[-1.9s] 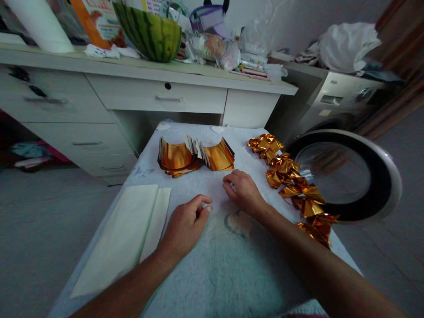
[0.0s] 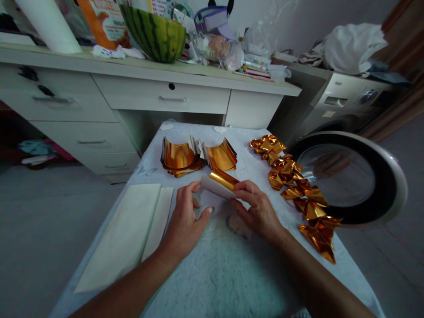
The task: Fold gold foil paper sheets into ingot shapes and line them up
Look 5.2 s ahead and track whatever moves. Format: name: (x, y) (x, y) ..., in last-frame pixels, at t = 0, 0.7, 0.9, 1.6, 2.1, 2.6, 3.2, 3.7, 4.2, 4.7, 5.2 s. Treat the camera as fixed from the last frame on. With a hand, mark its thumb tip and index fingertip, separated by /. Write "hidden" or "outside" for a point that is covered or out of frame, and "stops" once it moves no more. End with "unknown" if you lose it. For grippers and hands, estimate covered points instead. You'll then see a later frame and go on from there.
gold foil paper sheet: (220, 184) (219, 195) (218, 195) (220, 199) (227, 202) (223, 208) (221, 214) (219, 212) stops
left hand: (207, 207)/(200, 185) (208, 203)/(208, 216) (207, 204)/(208, 210) (200, 205)/(202, 201) (200, 203)/(205, 189) (209, 227)/(218, 208) (213, 213)/(214, 217) (208, 209)/(210, 204) (206, 210)/(208, 204) (210, 208)/(212, 200) (213, 208)/(213, 211)
right hand: (235, 200)/(229, 202) (235, 195)/(235, 182) (236, 190)/(233, 187) (248, 183)/(248, 183) (252, 191)/(251, 187) (241, 204)/(234, 207) (234, 207)/(233, 204) (233, 207)/(231, 189) (230, 201)/(231, 193) (232, 200)/(236, 200) (233, 199)/(236, 204)

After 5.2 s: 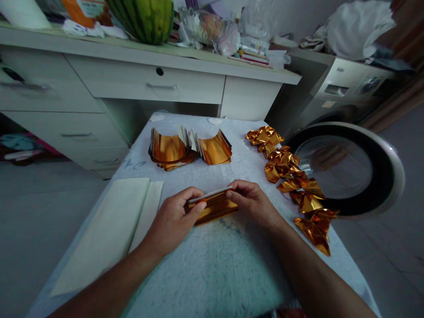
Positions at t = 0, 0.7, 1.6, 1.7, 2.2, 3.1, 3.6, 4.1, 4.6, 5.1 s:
left hand: (205, 202)/(205, 205) (204, 200)/(205, 207) (205, 200)/(204, 208) (204, 201)/(204, 209) (204, 202)/(204, 210) (198, 201)/(198, 205) (200, 201)/(207, 201) (207, 214)/(213, 209) (207, 215)/(212, 210) (209, 217)/(210, 221)
right hand: (225, 193)/(229, 198) (226, 193)/(228, 195) (226, 192)/(228, 196) (226, 192)/(228, 196) (226, 192)/(227, 197) (221, 194)/(221, 199) (220, 193)/(223, 199) (221, 194)/(225, 195) (227, 197)/(217, 197) (223, 199)/(215, 200)

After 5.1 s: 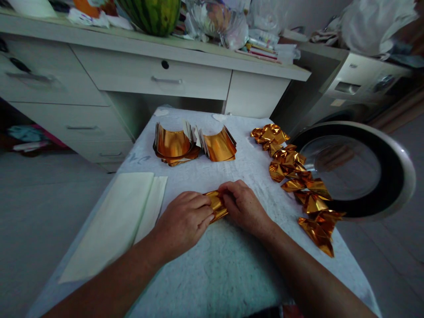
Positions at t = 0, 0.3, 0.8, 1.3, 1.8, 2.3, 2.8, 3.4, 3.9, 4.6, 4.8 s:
left hand: (212, 214)/(213, 218) (215, 224)/(216, 221) (206, 240)/(210, 222) (195, 243)/(203, 230) (194, 240)/(202, 232) (193, 241)/(201, 232) (193, 244)/(201, 234) (199, 241)/(206, 231) (196, 241)/(203, 232) stops
right hand: (226, 197)/(218, 197) (222, 204)/(218, 196) (221, 206)/(216, 196) (204, 220)/(215, 198) (215, 220)/(217, 198) (232, 214)/(219, 196) (233, 212)/(218, 198) (212, 221)/(213, 190) (230, 212)/(213, 185) (236, 212)/(219, 182) (236, 217)/(219, 187)

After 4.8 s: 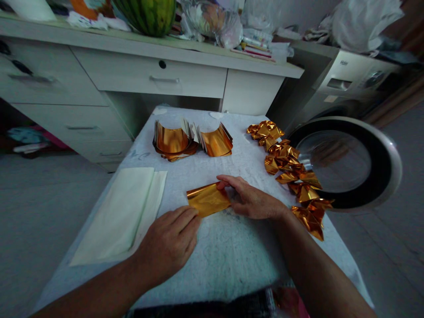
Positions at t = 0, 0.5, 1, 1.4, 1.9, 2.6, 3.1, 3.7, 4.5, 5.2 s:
left hand: (193, 228)/(201, 220) (197, 224)/(202, 212) (199, 222)/(204, 210) (206, 208)/(207, 213) (202, 204)/(203, 211) (199, 203)/(199, 211) (199, 204)/(202, 208) (199, 204)/(202, 208) (199, 207)/(197, 211) (197, 204)/(196, 210)
right hand: (233, 207)/(216, 180) (223, 213)/(214, 193) (221, 207)/(221, 206) (220, 203)/(219, 203) (223, 199)/(223, 201) (224, 196)/(225, 200) (227, 199)/(226, 199) (224, 194)/(226, 198) (225, 194)/(227, 198) (225, 200)/(224, 199)

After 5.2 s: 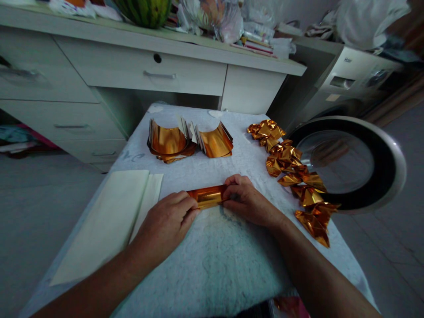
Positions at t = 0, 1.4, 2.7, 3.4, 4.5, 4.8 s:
right hand: (225, 204)/(224, 204) (225, 199)/(229, 200) (211, 205)/(216, 205) (210, 207)/(212, 205) (219, 200)/(222, 201) (218, 199)/(223, 200)

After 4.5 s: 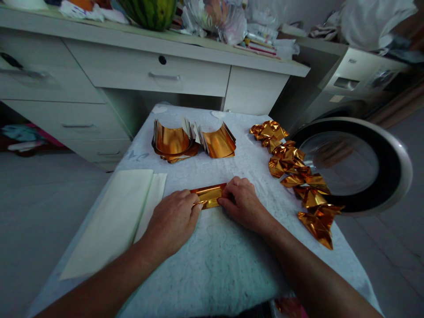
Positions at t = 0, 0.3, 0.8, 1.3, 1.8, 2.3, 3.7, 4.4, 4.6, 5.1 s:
left hand: (199, 203)/(198, 211) (199, 204)/(195, 210) (198, 203)/(195, 211) (195, 204)/(198, 207) (195, 206)/(198, 208) (197, 207)/(198, 208) (193, 208)/(197, 211) (190, 209)/(197, 212) (188, 209)/(197, 210) (199, 204)/(198, 190)
right hand: (221, 199)/(224, 201) (221, 199)/(225, 200) (221, 198)/(226, 200) (221, 198)/(224, 192) (216, 200)/(216, 201) (204, 203)/(215, 196) (236, 197)/(236, 184) (215, 201)/(221, 170) (216, 201)/(222, 170) (218, 204)/(221, 181)

